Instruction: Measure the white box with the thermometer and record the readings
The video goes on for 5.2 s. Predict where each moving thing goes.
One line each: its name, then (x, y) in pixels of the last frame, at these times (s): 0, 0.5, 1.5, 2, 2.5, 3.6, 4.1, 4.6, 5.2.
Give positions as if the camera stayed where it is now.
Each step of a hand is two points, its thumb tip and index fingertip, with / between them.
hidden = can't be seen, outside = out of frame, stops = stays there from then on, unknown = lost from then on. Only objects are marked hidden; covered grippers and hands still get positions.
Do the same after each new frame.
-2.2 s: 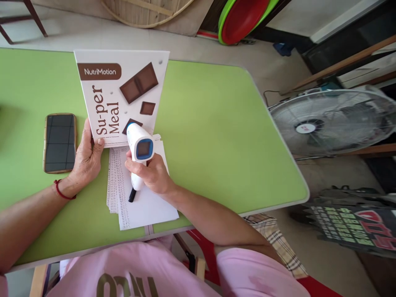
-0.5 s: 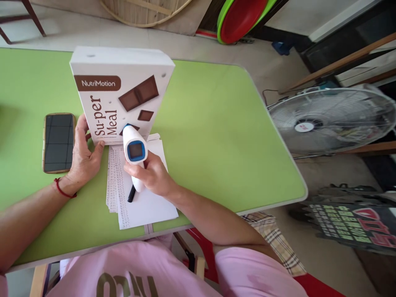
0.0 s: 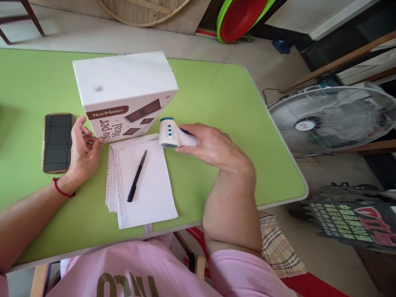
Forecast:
white Super Meal box: (125, 99) (131, 93) stops
black pen: (137, 176) (137, 176) (170, 141) (153, 158) (151, 158) (151, 159) stops
left hand: (104, 140)/(91, 122) (103, 144)/(92, 126) (122, 168)/(122, 163) (132, 202)/(144, 181) stops
right hand: (176, 149)/(174, 134) (174, 138)/(178, 124) (149, 150)/(150, 150) (129, 154)/(133, 156) (127, 155)/(131, 158) (130, 154)/(132, 158) stops

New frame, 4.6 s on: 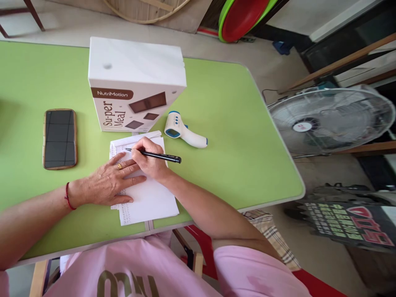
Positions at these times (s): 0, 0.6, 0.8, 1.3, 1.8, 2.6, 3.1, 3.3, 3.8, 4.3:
white Super Meal box: (136, 87) (136, 87) (136, 87) (136, 87) (136, 87) (136, 87) (136, 87) (136, 87) (134, 85) (128, 90)
black pen: (155, 154) (156, 154) (158, 154) (157, 154) (157, 153) (160, 152) (139, 168) stops
left hand: (133, 198)/(145, 178) (133, 198)/(145, 179) (134, 198)/(144, 179) (133, 198)/(145, 179) (134, 198)/(144, 179) (134, 198)/(144, 178) (111, 149)/(89, 116) (112, 152)/(86, 117) (118, 157)/(100, 116) (118, 150)/(92, 111)
right hand: (133, 149)/(135, 154) (133, 150)/(136, 154) (135, 148)/(139, 152) (134, 149)/(138, 153) (135, 148)/(138, 153) (137, 146)/(139, 151) (132, 156)/(127, 157) (162, 136)/(153, 139) (143, 145)/(153, 110) (145, 145)/(157, 108)

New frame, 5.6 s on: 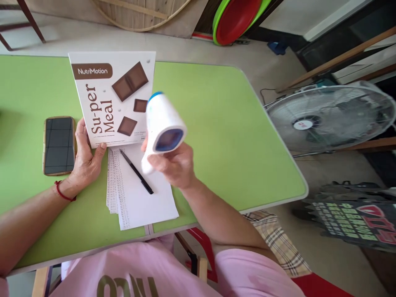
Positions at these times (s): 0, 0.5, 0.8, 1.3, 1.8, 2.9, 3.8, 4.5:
white Super Meal box: (115, 99) (115, 99) (115, 99) (115, 99) (115, 99) hidden (120, 92) (120, 92)
white and blue infrared thermometer: (161, 132) (135, 149) (134, 149) (134, 149) (133, 150) (165, 140) (177, 134) (177, 134)
black pen: (137, 172) (137, 172) (137, 172) (137, 172) (137, 172) (137, 172) (137, 172) (156, 155)
right hand: (146, 156)/(147, 148) (126, 163)/(130, 161) (126, 163)/(128, 161) (125, 162)/(129, 161) (124, 164)/(130, 161) (167, 150)/(167, 141) (132, 168)/(133, 162) (138, 152)/(128, 149)

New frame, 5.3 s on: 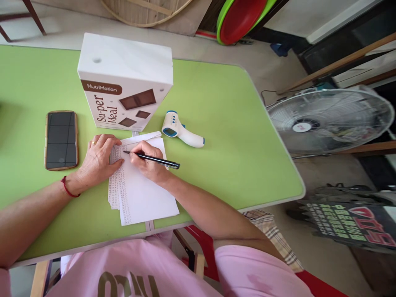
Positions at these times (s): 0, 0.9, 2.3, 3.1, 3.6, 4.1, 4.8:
black pen: (153, 158) (153, 158) (159, 155) (158, 157) (156, 157) (158, 160) (163, 162)
left hand: (119, 158)/(119, 146) (118, 158)/(119, 146) (119, 158)/(120, 150) (119, 158)/(120, 151) (119, 158)/(120, 151) (119, 158)/(119, 150) (108, 143)/(86, 113)
right hand: (130, 154)/(134, 158) (131, 153)/(135, 157) (135, 150)/(139, 155) (134, 152)/(139, 155) (133, 152)/(137, 155) (140, 147)/(137, 150) (152, 139)/(156, 108)

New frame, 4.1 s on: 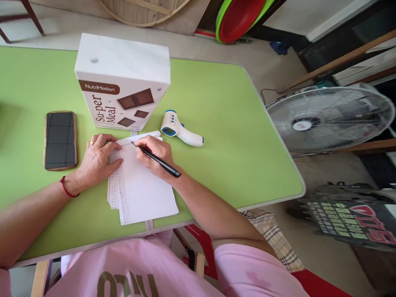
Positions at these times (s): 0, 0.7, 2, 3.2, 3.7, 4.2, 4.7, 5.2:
white Super Meal box: (123, 86) (123, 86) (119, 105) (117, 92) stops
white and blue infrared thermometer: (179, 130) (179, 130) (175, 126) (163, 120) (138, 141) (137, 144) (136, 144) (140, 143)
black pen: (157, 159) (162, 143) stops
left hand: (118, 158)/(118, 150) (107, 143)/(85, 113) (98, 130)/(99, 114) (110, 140)/(87, 104) (110, 142)/(87, 105) unknown
right hand: (138, 147)/(136, 150) (151, 139)/(155, 108) (182, 139)/(181, 132) (150, 140)/(154, 130) (128, 158)/(130, 154) (129, 158)/(128, 154) (127, 160)/(129, 152) (135, 156)/(134, 147)

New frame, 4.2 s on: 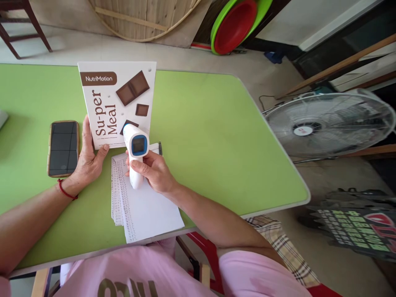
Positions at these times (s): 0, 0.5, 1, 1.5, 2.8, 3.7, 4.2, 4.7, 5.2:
white Super Meal box: (118, 104) (118, 103) (118, 103) (119, 107) (130, 107) stops
white and blue infrared thermometer: (136, 151) (135, 152) (138, 150) (174, 129) (177, 135) stops
black pen: (160, 149) (160, 149) (160, 149) (160, 149) (153, 179) (156, 166) (151, 168) stops
right hand: (129, 165)/(129, 161) (127, 167)/(129, 159) (134, 163)/(134, 154) (172, 139)/(175, 133) (138, 177)/(142, 166) (131, 162)/(135, 167) stops

